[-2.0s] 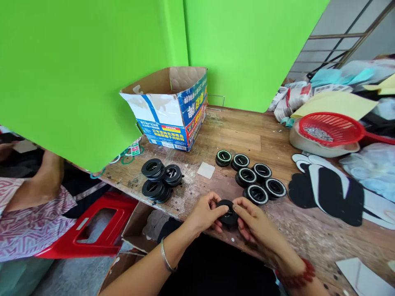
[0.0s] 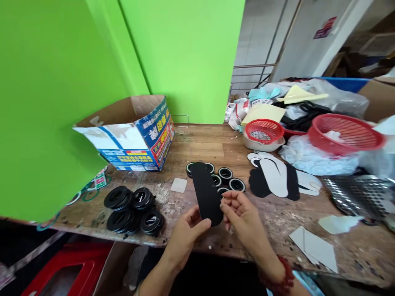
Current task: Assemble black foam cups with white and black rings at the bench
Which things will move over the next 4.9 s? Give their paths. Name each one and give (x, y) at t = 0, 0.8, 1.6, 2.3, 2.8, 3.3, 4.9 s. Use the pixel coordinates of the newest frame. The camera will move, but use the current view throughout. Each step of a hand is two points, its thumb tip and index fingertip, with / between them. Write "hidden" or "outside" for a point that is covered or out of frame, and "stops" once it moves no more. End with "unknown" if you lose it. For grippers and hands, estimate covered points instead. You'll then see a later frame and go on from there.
black foam cup with white rim: (223, 193) (223, 193) (223, 193) (223, 193) (223, 193) (223, 193) (214, 204)
black and white oval foam sheet: (206, 194) (189, 203) (199, 203) (203, 232) (198, 223) (196, 238) hidden
flat black foam ring: hidden hidden (178, 245) (180, 258) (172, 250) (175, 253) hidden
left hand: (211, 220)/(210, 206) (185, 206)/(191, 219) (203, 216)/(200, 215) (204, 229)/(202, 230) (201, 223)/(202, 219) (198, 220)/(200, 222) unknown
right hand: (222, 201)/(223, 196) (195, 215)/(192, 221) (201, 219)/(196, 211) (206, 214)/(204, 222) (208, 210)/(205, 217) (188, 226)/(180, 226) (215, 207)/(216, 211)

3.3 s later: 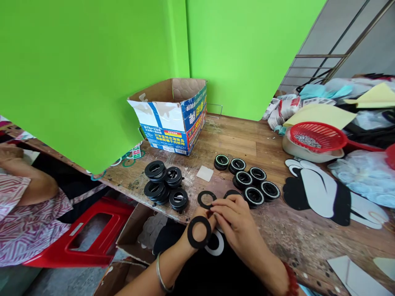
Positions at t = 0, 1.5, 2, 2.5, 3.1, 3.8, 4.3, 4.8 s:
black foam cup with white rim: (254, 197) (245, 200) (230, 209) (230, 209) (228, 210) (234, 218) stops
flat black foam ring: (199, 232) hidden (174, 227) (191, 230) (212, 241) (202, 234) stops
flat black foam ring: (207, 199) hidden (195, 205) (200, 200) (208, 199) (198, 200) stops
flat black foam ring: hidden (240, 205) (220, 223) (232, 212) (247, 210) (235, 216) stops
right hand: (218, 212)/(210, 210) (247, 203)/(244, 208) (238, 230)/(229, 224) (244, 217)/(244, 211) (254, 209)/(256, 217) (244, 214)/(241, 214) stops

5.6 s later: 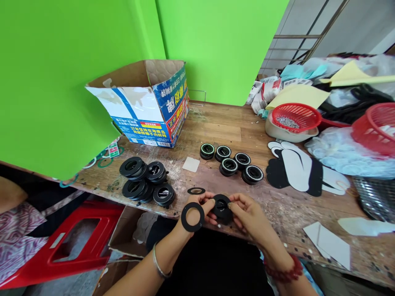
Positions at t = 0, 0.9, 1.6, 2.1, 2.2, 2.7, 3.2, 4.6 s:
black foam cup with white rim: (221, 209) (179, 182) (183, 181) stops
black foam cup with white rim: (228, 166) (228, 166) (224, 199) (225, 199) (225, 199) (219, 200) stops
flat black foam ring: (193, 217) (177, 252) (192, 250) (195, 235) (192, 229) (186, 216) (186, 214) (188, 212)
flat black foam ring: (196, 191) (175, 202) (204, 204) (237, 194) (233, 194) (221, 199) (219, 198) (217, 197)
left hand: (220, 200)/(217, 199) (201, 207)/(198, 202) (208, 220)/(218, 227) (221, 208)/(214, 205) (222, 203)/(213, 203) (213, 194)/(210, 195) (214, 193)/(211, 196) (208, 183)/(209, 196)
right hand: (227, 203)/(230, 202) (187, 178)/(189, 179) (226, 206)/(223, 206) (243, 192)/(246, 200) (239, 190)/(241, 197) (227, 195)/(230, 201) (224, 193)/(224, 196) (209, 195)/(218, 192)

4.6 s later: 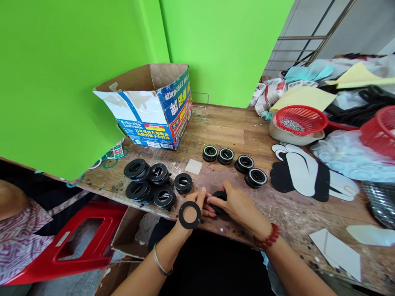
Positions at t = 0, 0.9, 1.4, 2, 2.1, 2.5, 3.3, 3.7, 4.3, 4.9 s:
black foam cup with white rim: (219, 202) (175, 183) stops
black foam cup with white rim: (210, 153) (207, 153) (223, 193) (228, 196) (228, 196) (227, 203) stops
flat black foam ring: (189, 215) (179, 238) (190, 224) (204, 256) (197, 265) (239, 201) (226, 205) stops
left hand: (210, 186)/(211, 199) (208, 207)/(205, 215) (213, 195)/(208, 195) (213, 184)/(214, 182) (216, 184)/(218, 184) (227, 195)/(217, 200) (223, 200)/(217, 207) (223, 201)/(216, 206) (224, 202)/(217, 200) (233, 210)/(222, 199)
right hand: (211, 198)/(220, 195) (199, 162)/(199, 159) (226, 198)/(223, 195) (221, 256)/(216, 266) (225, 266)/(218, 280) (248, 202)/(246, 204) (234, 204)/(236, 209) (235, 204)/(234, 208) (236, 200)/(241, 209) (228, 201)/(231, 203)

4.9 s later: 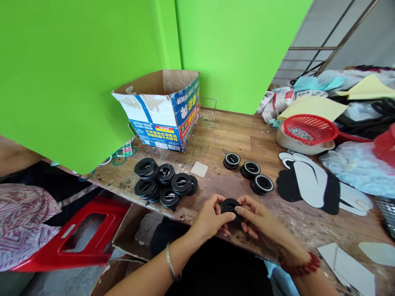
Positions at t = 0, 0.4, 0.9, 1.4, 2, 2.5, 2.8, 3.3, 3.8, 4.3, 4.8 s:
black foam cup with white rim: (230, 210) (222, 187) (197, 170) stops
black and white oval foam sheet: (308, 183) (308, 183) (308, 183) (308, 179) (307, 182) (304, 182) (303, 185) (292, 173) (224, 193) (228, 197) (228, 199)
left hand: (238, 215)/(226, 203) (218, 207)/(212, 201) (221, 216)/(215, 221) (242, 221)/(230, 225) (241, 221)/(229, 226) (240, 219)/(228, 225) (237, 217)/(227, 223) (240, 213)/(239, 217) (238, 211)/(236, 208) (230, 197)/(227, 206) (234, 202)/(230, 208)
right hand: (233, 205)/(235, 208) (222, 183)/(228, 188) (233, 181)/(233, 179) (307, 192)/(307, 199) (307, 195)/(313, 201) (310, 197)/(317, 200) (314, 197)/(319, 197) (300, 194)/(304, 187) (238, 207)/(232, 200) (236, 213)/(231, 217) (240, 210)/(236, 212)

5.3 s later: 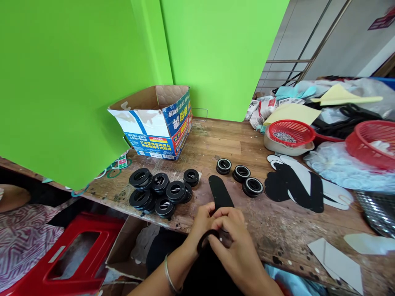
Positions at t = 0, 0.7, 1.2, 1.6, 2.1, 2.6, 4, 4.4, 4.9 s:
black foam cup with white rim: (253, 187) (253, 187) (253, 187) (253, 187) (253, 187) (253, 187) (253, 185) (226, 208) (228, 208)
black and white oval foam sheet: (221, 200) (223, 224) (224, 220) (230, 211) (217, 234) (213, 233) hidden hidden hidden
flat black foam ring: (208, 242) (204, 245) (205, 243) (206, 244) (199, 248) (194, 249) (117, 270) (179, 255) (192, 247)
flat black foam ring: hidden hidden hidden (206, 211) (203, 211) (198, 213) (136, 233) (192, 221) (199, 213)
flat black foam ring: hidden hidden hidden hidden hidden hidden (244, 191) (227, 223) (228, 228)
left hand: (228, 210)/(221, 214) (226, 220)/(221, 224) (234, 223)/(230, 214) (231, 219)/(224, 212) (226, 222)/(222, 212) (222, 223)/(220, 213) (156, 245)/(152, 243) (213, 230)/(209, 239) (224, 224)/(218, 225)
right hand: (218, 233)/(216, 235) (227, 208)/(224, 215) (234, 207)/(236, 219) (220, 220)/(211, 220) (227, 214)/(222, 215) (224, 216)/(222, 216) (251, 189)/(250, 192) (237, 213)/(235, 220) (243, 222)/(236, 227)

